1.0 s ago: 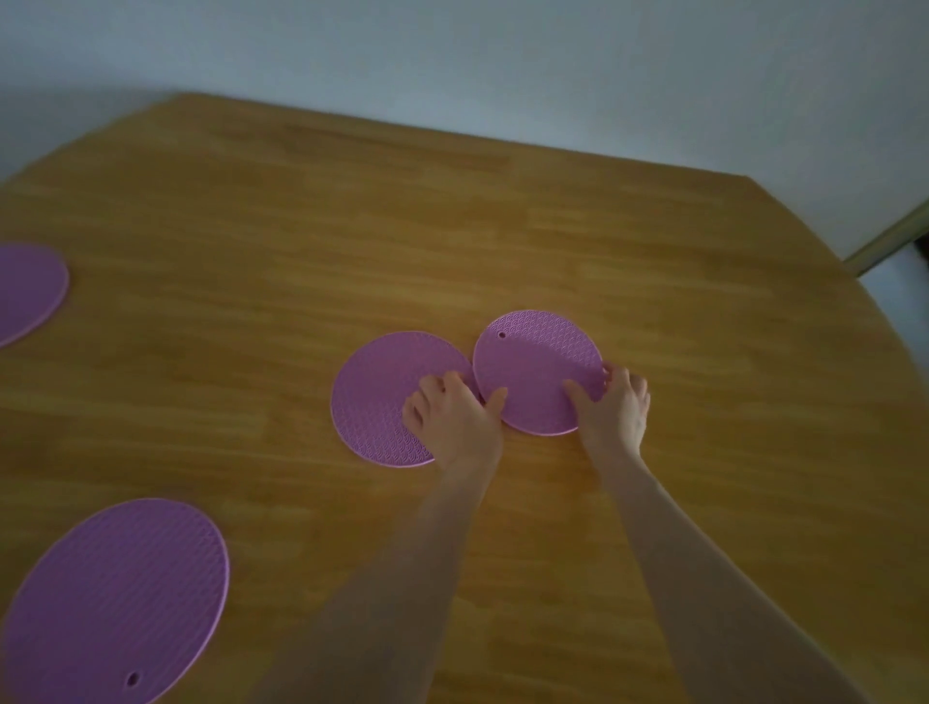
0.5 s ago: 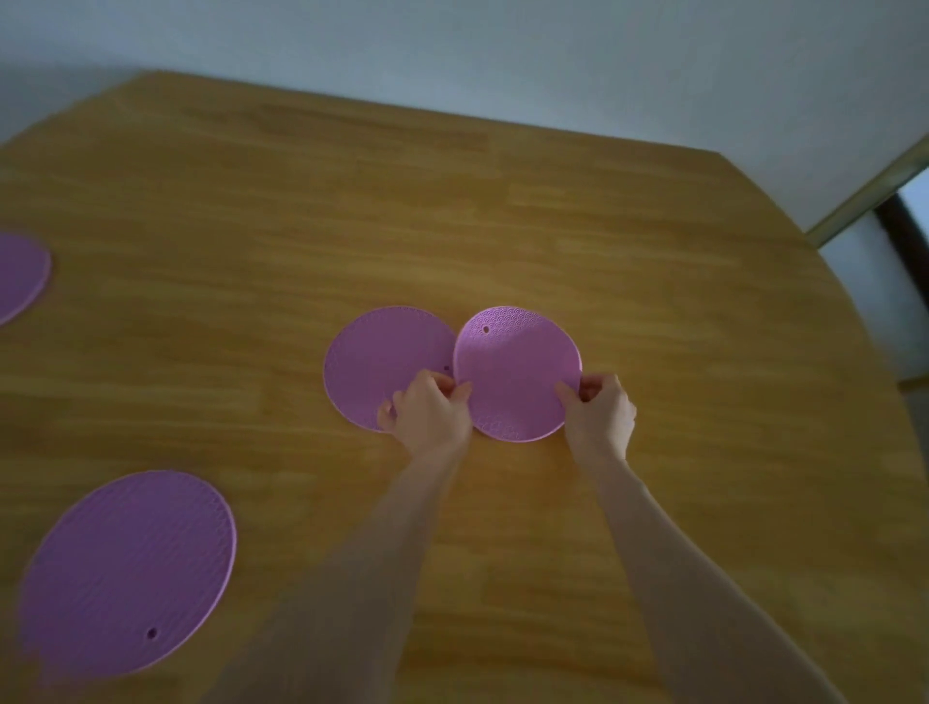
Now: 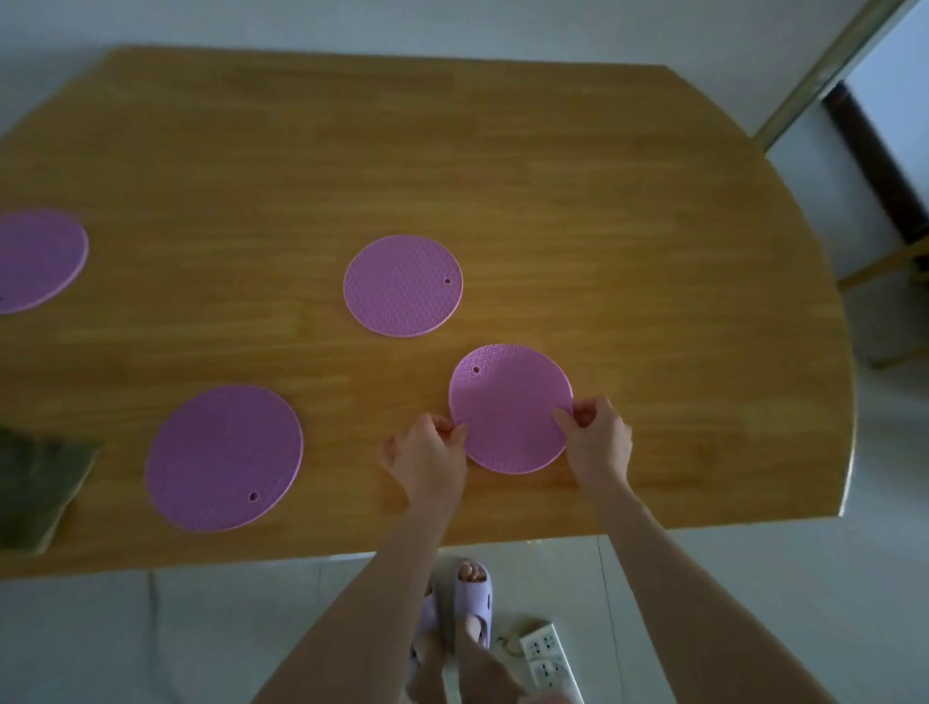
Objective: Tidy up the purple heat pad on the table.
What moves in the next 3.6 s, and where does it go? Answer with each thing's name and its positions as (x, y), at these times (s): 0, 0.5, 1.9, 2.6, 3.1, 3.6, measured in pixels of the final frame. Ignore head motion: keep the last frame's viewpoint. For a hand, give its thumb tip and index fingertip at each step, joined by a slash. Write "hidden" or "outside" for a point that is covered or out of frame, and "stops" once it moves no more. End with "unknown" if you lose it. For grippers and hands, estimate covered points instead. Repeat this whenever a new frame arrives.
round purple heat pad: (404, 286) (404, 286) (530, 264) (681, 242) stops
left hand: (461, 418)/(445, 421) (464, 422)/(441, 421) (488, 269)/(473, 277) (640, 244)/(626, 248) stops
right hand: (558, 407)/(570, 409) (560, 405)/(590, 397) (578, 265)/(588, 267) (722, 245)/(732, 248) stops

